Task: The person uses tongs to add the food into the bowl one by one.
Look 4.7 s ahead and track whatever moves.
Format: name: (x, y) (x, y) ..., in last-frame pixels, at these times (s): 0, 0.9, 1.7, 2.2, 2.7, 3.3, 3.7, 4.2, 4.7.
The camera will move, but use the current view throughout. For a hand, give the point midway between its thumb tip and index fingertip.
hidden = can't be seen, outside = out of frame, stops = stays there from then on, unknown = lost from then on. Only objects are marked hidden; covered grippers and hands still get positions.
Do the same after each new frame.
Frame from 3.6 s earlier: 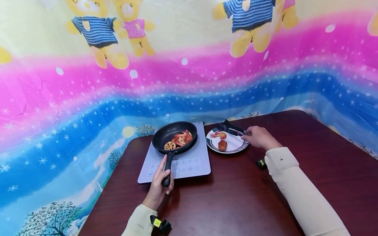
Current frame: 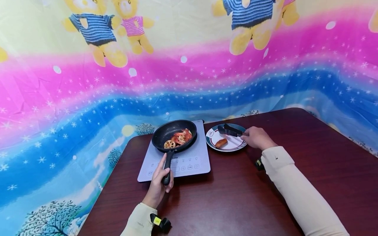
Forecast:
black tongs: (232, 131) (216, 123) (192, 140) (193, 142) (190, 141) (191, 139) (191, 141) (190, 139) (201, 138)
shrimp: (223, 134) (205, 119) (182, 135) (186, 133) stops
right hand: (245, 136) (230, 130) (207, 146) (207, 149) (207, 147) (206, 149) (204, 148) (205, 146) (220, 148)

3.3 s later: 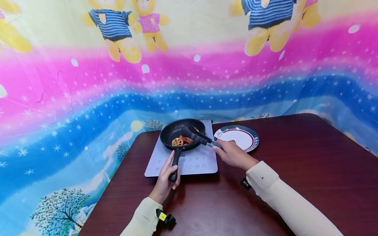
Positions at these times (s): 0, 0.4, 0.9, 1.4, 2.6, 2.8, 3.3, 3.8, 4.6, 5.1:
black tongs: (201, 138) (200, 140) (200, 139) (210, 138) (251, 143) (248, 143) (240, 141) (236, 143) stops
right hand: (215, 150) (213, 148) (214, 147) (229, 150) (270, 147) (267, 148) (256, 148) (251, 151) (249, 149) (248, 148)

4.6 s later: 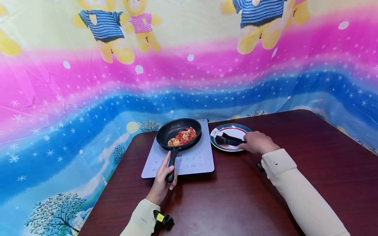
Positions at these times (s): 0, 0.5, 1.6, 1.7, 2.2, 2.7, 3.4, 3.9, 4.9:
black tongs: (232, 140) (232, 140) (230, 134) (230, 132) (218, 127) (203, 136) (203, 137) (212, 131) (202, 136)
brown chicken wing: (222, 142) (221, 138) (217, 130) (216, 126) (204, 118) (187, 127) (183, 135) stops
right hand: (244, 147) (244, 146) (244, 143) (244, 142) (232, 138) (217, 146) (215, 147) (223, 142) (216, 143)

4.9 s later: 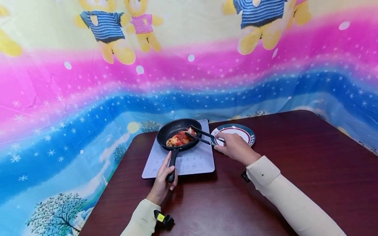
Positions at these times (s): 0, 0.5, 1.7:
black tongs: (203, 136) (211, 135) (255, 139)
right hand: (216, 143) (232, 145) (275, 147)

